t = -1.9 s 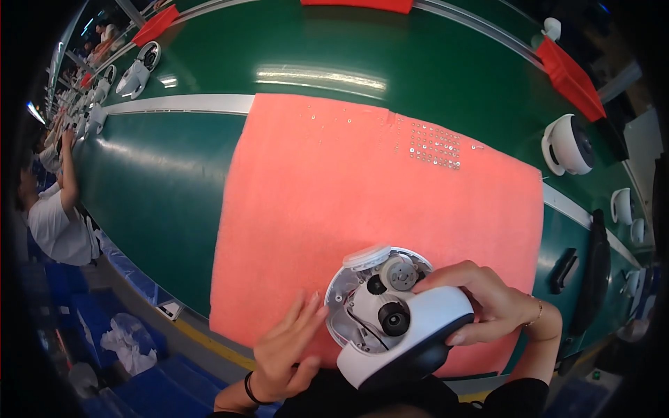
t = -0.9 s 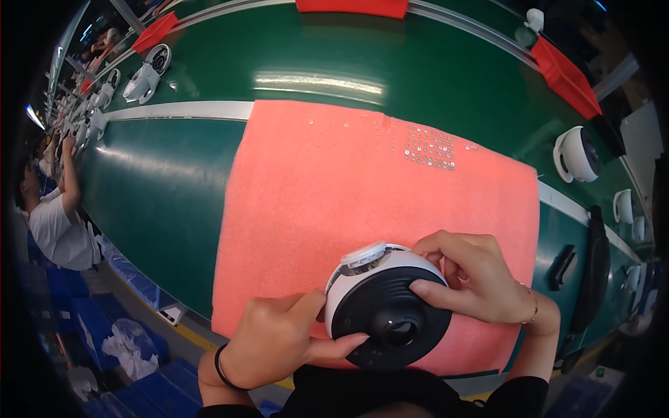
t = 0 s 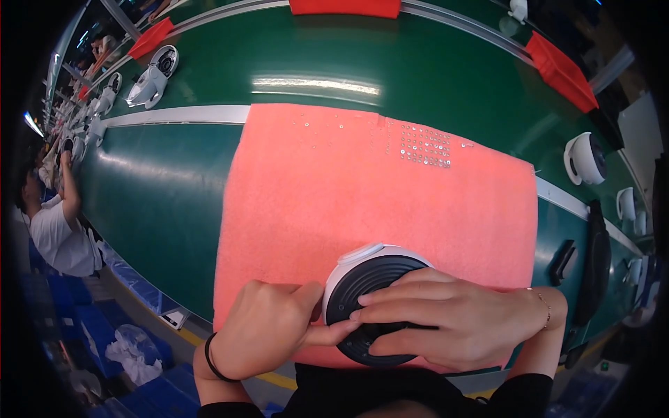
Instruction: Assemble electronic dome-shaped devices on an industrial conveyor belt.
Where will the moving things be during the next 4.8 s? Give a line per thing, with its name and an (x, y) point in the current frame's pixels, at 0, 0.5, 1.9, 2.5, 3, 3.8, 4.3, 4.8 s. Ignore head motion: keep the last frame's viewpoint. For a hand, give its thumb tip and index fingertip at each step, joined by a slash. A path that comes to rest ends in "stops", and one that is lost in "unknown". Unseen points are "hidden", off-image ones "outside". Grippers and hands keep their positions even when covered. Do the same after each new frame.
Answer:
white dome camera with black face: (380, 304) (377, 301) (463, 17) (537, 80) stops
white dome camera with black face: (153, 79) (153, 79) (153, 79) (153, 79) (153, 79) (153, 79) (190, 63) (206, 36)
left hand: (347, 329)/(305, 312) (341, 321)/(300, 298) outside/(366, 19) (381, 61)/(384, 61) (465, 239)/(459, 233) (442, 183)/(439, 172) (175, 82)/(186, 84) (183, 54)/(196, 55)
right hand: (411, 361)/(385, 342) (405, 312)/(396, 266) (429, 55)/(441, 40) (337, 145)/(325, 147) (309, 209)/(302, 200) (301, 221)/(293, 205) (299, 221)/(291, 208) (337, 153)/(319, 105)

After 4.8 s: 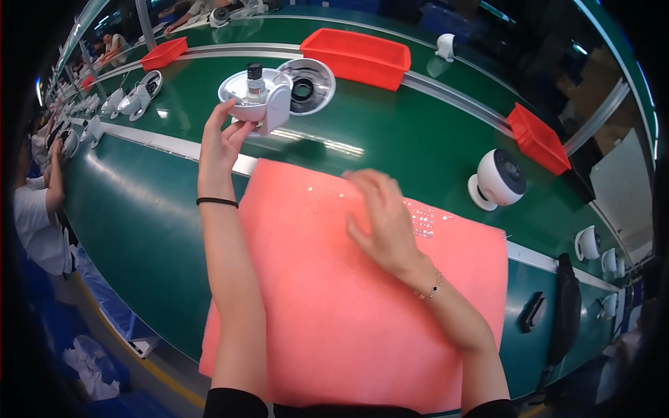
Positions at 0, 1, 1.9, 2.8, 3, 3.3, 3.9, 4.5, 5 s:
white dome camera with black face: (268, 96) (303, 269) (283, 347) (255, 342) (252, 339) (248, 333) (240, 330) (257, 343) (230, 301)
left hand: (232, 99)/(236, 102) (345, 219)/(360, 227) (237, 385)/(228, 346) (203, 371)/(228, 332) (224, 382)/(227, 328) (226, 357)/(199, 322) (225, 354)/(191, 326) (238, 357)/(235, 320) (247, 347)/(239, 236)
right hand: (354, 216)/(349, 179) (413, 375)/(414, 336) (333, 390)/(335, 351) (300, 387)/(307, 355) (291, 382)/(307, 356) (300, 345)/(334, 350) (263, 362)/(285, 323) (284, 361)/(293, 302) (259, 338)/(301, 234)

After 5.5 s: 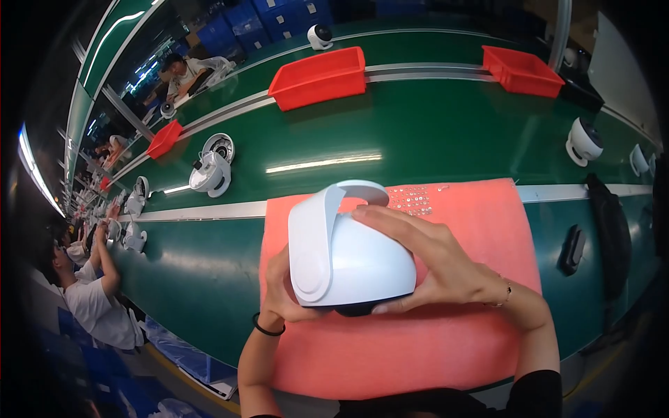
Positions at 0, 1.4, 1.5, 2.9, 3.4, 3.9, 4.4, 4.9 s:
white dome camera with black face: (351, 251) (384, 144) (393, 144) (537, 139) stops
white dome camera with black face: (212, 167) (212, 167) (226, 160) (295, 259) (383, 323) (376, 327) (371, 325) (365, 324)
left hand: (327, 305)/(315, 236) (229, 162)/(236, 166) (216, 172)/(226, 170) (295, 213)/(306, 202) (360, 242)/(361, 259) (350, 367)/(322, 354) (343, 353)/(317, 343) (342, 352)/(314, 344)
right hand: (378, 311)/(361, 211) (392, 129)/(401, 131) (403, 124)/(418, 124) (412, 324)/(398, 284) (415, 327)/(411, 294) (398, 323)/(405, 301) (396, 301)/(424, 292) (378, 343)/(352, 323)

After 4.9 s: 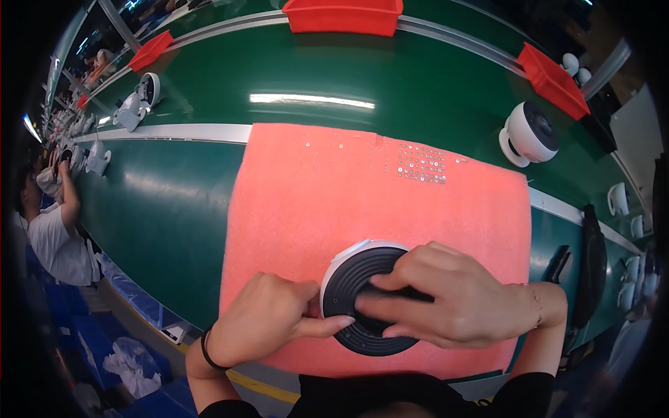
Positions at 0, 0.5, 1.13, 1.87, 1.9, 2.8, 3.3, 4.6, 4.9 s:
white dome camera with black face: (376, 298) (379, 297) (384, 298) (385, 88) (397, 79) (418, 41) (453, 65) (551, 119) (551, 119)
left hand: (344, 325)/(308, 310) (348, 324)/(310, 314) (362, 330)/(354, 270) (244, 114)/(294, 87) (243, 111)/(294, 81) (266, 64)/(319, 46) (362, 64)/(372, 61) (319, 68)/(347, 82) (403, 138)/(396, 149)
right hand: (396, 326)/(374, 300) (391, 337)/(368, 308) (405, 300)/(393, 245) (352, 205)/(399, 67) (354, 198)/(404, 63) (357, 145)/(420, 55) (473, 78)/(416, 87) (356, 188)/(351, 182) (356, 193)/(357, 186)

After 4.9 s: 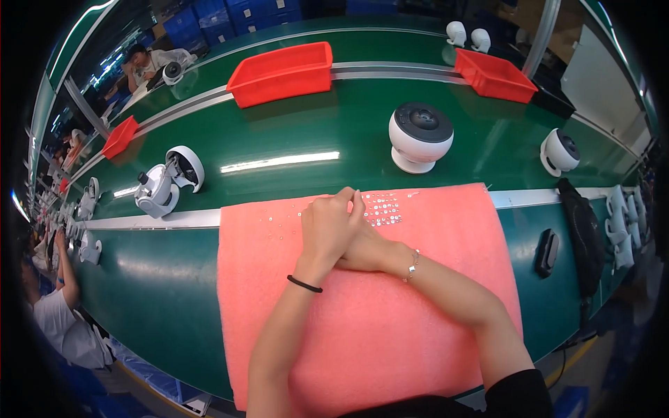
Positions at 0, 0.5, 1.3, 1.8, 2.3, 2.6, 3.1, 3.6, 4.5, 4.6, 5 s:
white dome camera with black face: (167, 183) (167, 183) (181, 178) (178, 148) (161, 165) (249, 258) (394, 342) (391, 337) (385, 336) (385, 336) (381, 313)
left hand: (353, 191)/(351, 201) (354, 196)/(347, 203) (177, 183)/(157, 202) (187, 147)/(154, 153) (217, 138)/(183, 120) (285, 201)/(294, 156) (351, 302)/(372, 277) (358, 373)/(338, 344) (347, 366)/(309, 353) (348, 364)/(311, 350) (360, 357)/(345, 282)
right hand: (327, 250)/(327, 243) (326, 251)/(326, 243) (321, 246)/(315, 239) (256, 216)/(214, 208) (332, 214)/(306, 216) (425, 290)/(424, 273) (447, 349)/(442, 313) (431, 340)/(429, 310) (414, 324)/(442, 309) (415, 321)/(440, 306) (402, 331)/(390, 278)

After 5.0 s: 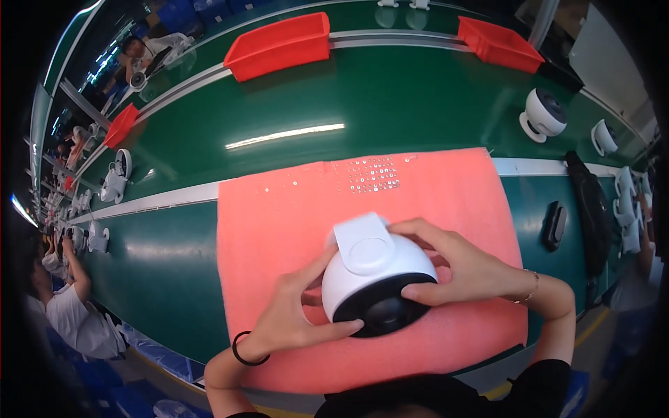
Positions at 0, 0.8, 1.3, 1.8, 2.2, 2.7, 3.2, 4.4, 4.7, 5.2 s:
white dome camera with black face: (378, 278) (272, 112) (359, 101) (476, 96) stops
left hand: (359, 325)/(346, 247) (202, 130)/(245, 94) (301, 107)/(303, 106) (309, 173)/(316, 153) (306, 173)/(315, 152) (309, 168)/(308, 165) (310, 171)/(307, 164) (318, 169)/(328, 140) (316, 169)/(322, 142) (337, 165)/(346, 145)
right hand: (401, 298)/(391, 243) (285, 185)/(322, 73) (378, 93)/(385, 98) (467, 67)/(475, 62) (494, 65)/(490, 52) (509, 64)/(504, 50) (520, 65)/(510, 47) (526, 66)/(516, 47) (525, 65)/(517, 48) (531, 65)/(519, 44)

